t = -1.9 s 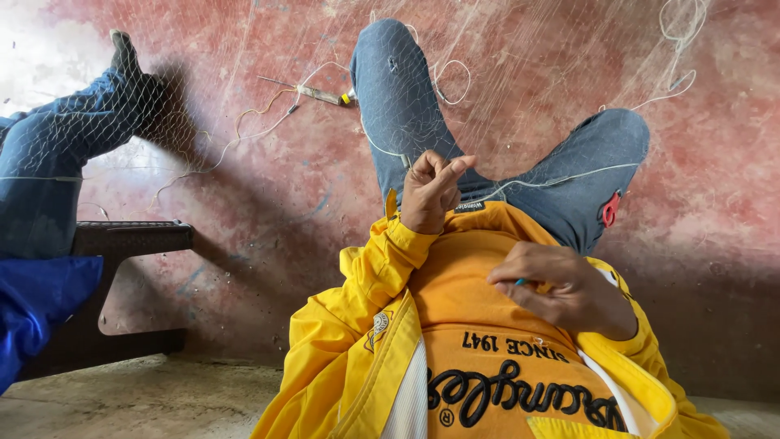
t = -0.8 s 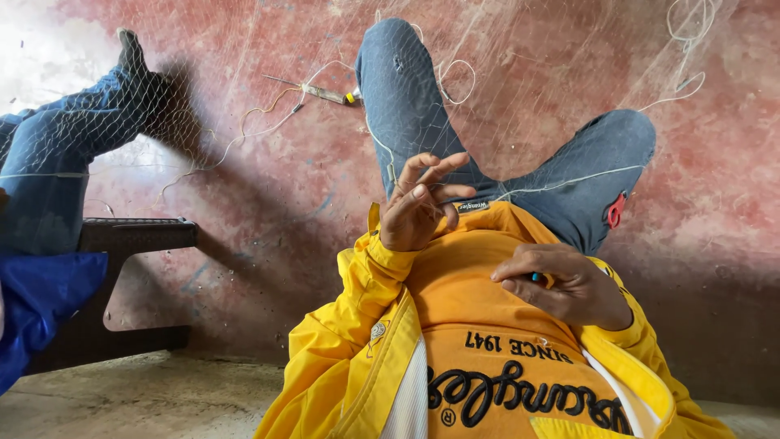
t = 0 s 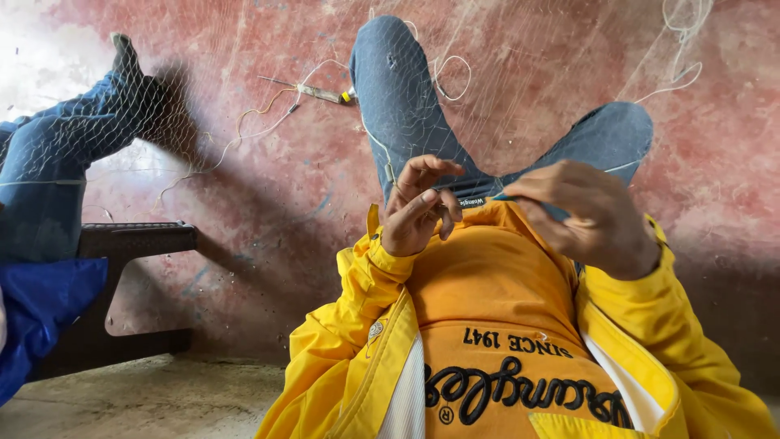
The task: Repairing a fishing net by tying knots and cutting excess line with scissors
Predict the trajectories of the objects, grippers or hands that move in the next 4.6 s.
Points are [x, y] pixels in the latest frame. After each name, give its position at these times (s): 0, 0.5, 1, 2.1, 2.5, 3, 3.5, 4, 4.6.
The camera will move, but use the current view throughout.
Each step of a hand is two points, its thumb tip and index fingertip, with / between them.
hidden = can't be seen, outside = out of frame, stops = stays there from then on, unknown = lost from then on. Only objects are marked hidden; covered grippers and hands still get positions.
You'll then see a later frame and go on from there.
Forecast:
blue netting needle: [507, 196] [454, 223] [528, 327] [498, 354] [524, 297] [512, 197] [603, 200] [535, 159] [552, 140]
left hand: [432, 190]/[441, 167] [449, 206]/[455, 173] [455, 198]/[452, 170] [464, 196]/[460, 175] [451, 172]/[450, 170] [453, 182]/[452, 172] [448, 181]/[447, 170] [465, 196]/[453, 176] [472, 199]/[460, 171]
right hand: [522, 199]/[507, 192] [458, 226]/[448, 214] [524, 335]/[497, 329] [510, 355]/[480, 376] [549, 296]/[508, 302] [479, 188]/[474, 176] [590, 213]/[572, 203] [511, 173]/[505, 177] [527, 144]/[517, 147]

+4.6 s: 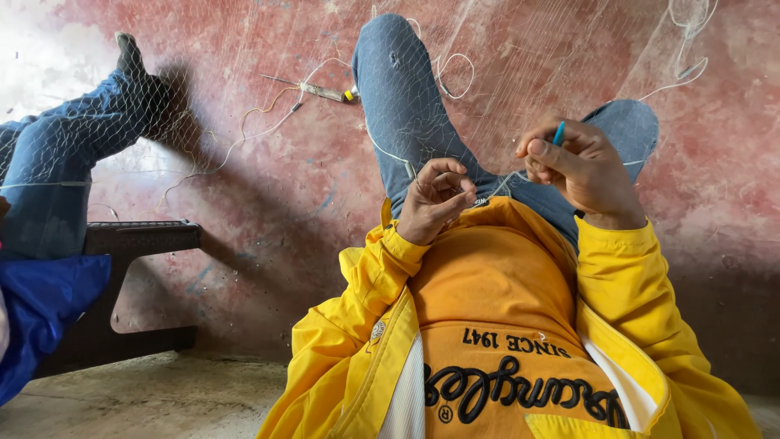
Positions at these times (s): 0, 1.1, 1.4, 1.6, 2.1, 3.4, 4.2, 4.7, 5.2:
blue netting needle: [557, 138] [582, 136] [580, 133] [580, 133] [575, 163] [472, 215] [531, 219] [551, 207] [513, 202]
left hand: [476, 197]/[463, 169] [478, 199]/[468, 173] [480, 197]/[470, 173] [480, 196]/[470, 172] [468, 191]/[460, 162] [430, 179]/[463, 166] [452, 203]/[466, 167] [453, 199]/[463, 169] [467, 202]/[464, 168]
right hand: [531, 142]/[522, 145] [552, 134]/[536, 137] [551, 131]/[534, 135] [552, 129]/[535, 133] [543, 163]/[528, 169] [472, 235]/[466, 226] [529, 222]/[520, 212] [588, 194]/[577, 184] [490, 196]/[490, 186]

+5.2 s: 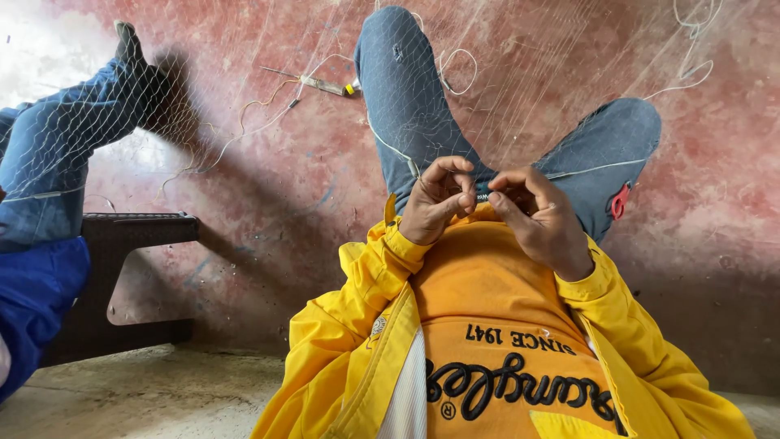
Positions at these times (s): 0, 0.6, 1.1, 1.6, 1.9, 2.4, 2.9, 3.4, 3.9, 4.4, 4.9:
blue netting needle: [518, 199] [490, 197] [491, 194] [534, 217] [507, 220] [545, 223] [573, 226] [533, 237] [525, 235] [526, 210] [500, 162]
left hand: [471, 199]/[468, 164] [463, 191]/[475, 167] [477, 195]/[476, 164] [473, 194]/[464, 160] [472, 193]/[463, 160] [483, 197]/[476, 163] [482, 191]/[472, 165] [447, 170]/[458, 146] [427, 156]/[431, 157] [413, 169]/[419, 173] [432, 182]/[428, 182]
right hand: [494, 192]/[495, 182] [480, 202]/[477, 184] [499, 204]/[497, 196] [529, 229]/[514, 211] [487, 222]/[483, 208] [515, 220]/[505, 218] [534, 218]/[522, 219] [497, 230]/[484, 229] [495, 229]/[474, 221] [534, 211]/[493, 192] [513, 164]/[500, 145]

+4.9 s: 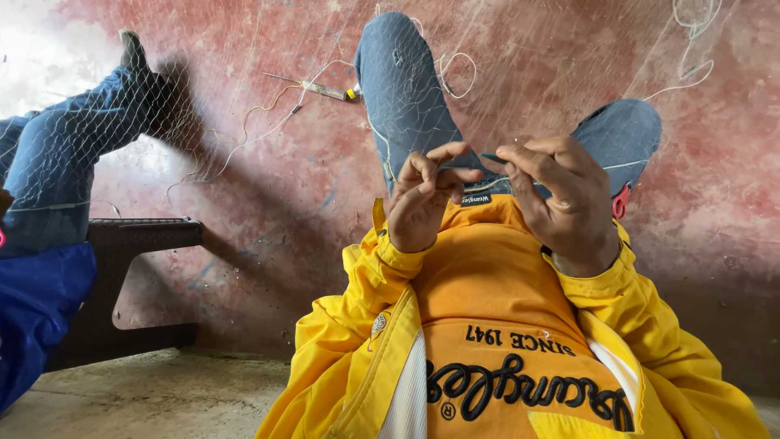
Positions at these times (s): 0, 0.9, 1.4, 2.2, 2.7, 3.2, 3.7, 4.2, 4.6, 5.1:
blue netting needle: [497, 162] [489, 247] [652, 291] [495, 196] [536, 186] [564, 184] [561, 216] [525, 246] [537, 253] [507, 232]
left hand: [431, 183]/[427, 183] [458, 194]/[449, 196] [454, 178]/[440, 183] [471, 172]/[451, 191] [472, 178]/[451, 190] [465, 180]/[453, 190] [473, 186]/[457, 194] [479, 188]/[453, 192] [492, 185]/[457, 194] [465, 176]/[452, 179]
right hand: [510, 164]/[498, 145] [494, 252]/[483, 243] [650, 288]/[637, 277] [491, 191]/[494, 183] [537, 192]/[521, 178] [545, 192]/[542, 167] [521, 209]/[516, 201] [498, 242]/[482, 233] [501, 242]/[484, 231] [479, 250]/[475, 204]

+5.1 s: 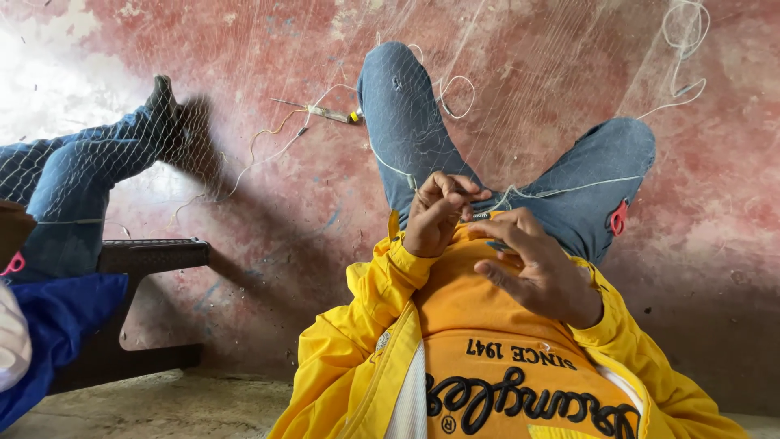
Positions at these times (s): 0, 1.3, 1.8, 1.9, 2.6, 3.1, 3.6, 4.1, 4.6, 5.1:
blue netting needle: [501, 248] [490, 200] [528, 304] [508, 286] [532, 226] [525, 227] [525, 232] [527, 247] [556, 263] [518, 247]
clear fishing net with white edge cord: [439, 152] [440, 153] [444, 152] [445, 152] [456, 153] stops
left hand: [461, 195]/[449, 197] [472, 187]/[465, 204] [472, 188]/[455, 201] [471, 189]/[453, 201] [491, 208]/[459, 213] [483, 192]/[452, 202] [476, 192]/[448, 198] [482, 202]/[453, 205] [488, 200]/[450, 214] [483, 190]/[449, 212]
right hand: [475, 266]/[470, 222] [491, 202]/[485, 183] [525, 310]/[504, 303] [510, 289]/[490, 286] [513, 234]/[506, 220] [505, 222]/[497, 215] [500, 227]/[494, 222] [504, 244]/[493, 235] [527, 265]/[513, 248] [521, 249]/[487, 228]

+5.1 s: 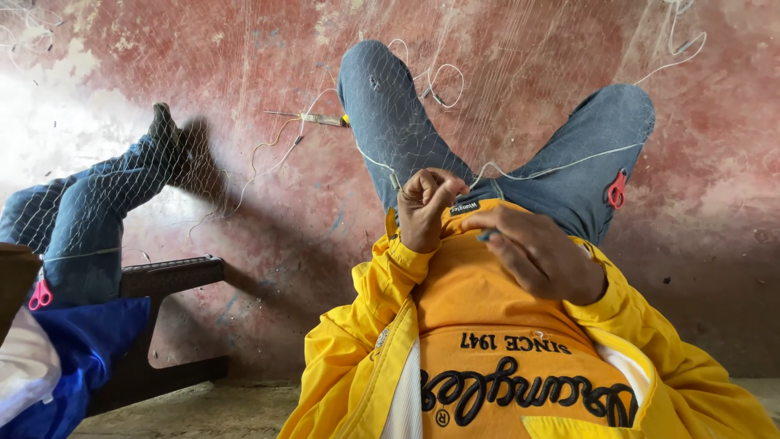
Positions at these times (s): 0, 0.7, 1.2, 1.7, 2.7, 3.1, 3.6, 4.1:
blue netting needle: [487, 235] [486, 184] [521, 195] [473, 182] [528, 189] [490, 239] [490, 251] [539, 316]
left hand: [458, 180]/[428, 206] [452, 176]/[438, 206] [450, 172]/[437, 202] [457, 178]/[441, 205] [447, 178]/[431, 204] [458, 179]/[428, 201] [461, 178]/[425, 201] [401, 174]/[398, 183]
right hand: [490, 237]/[457, 220] [480, 183]/[474, 166] [523, 206]/[508, 202] [465, 187]/[459, 166] [503, 193]/[497, 188] [467, 238]/[453, 232] [462, 245]/[446, 239] [498, 322]/[499, 317]

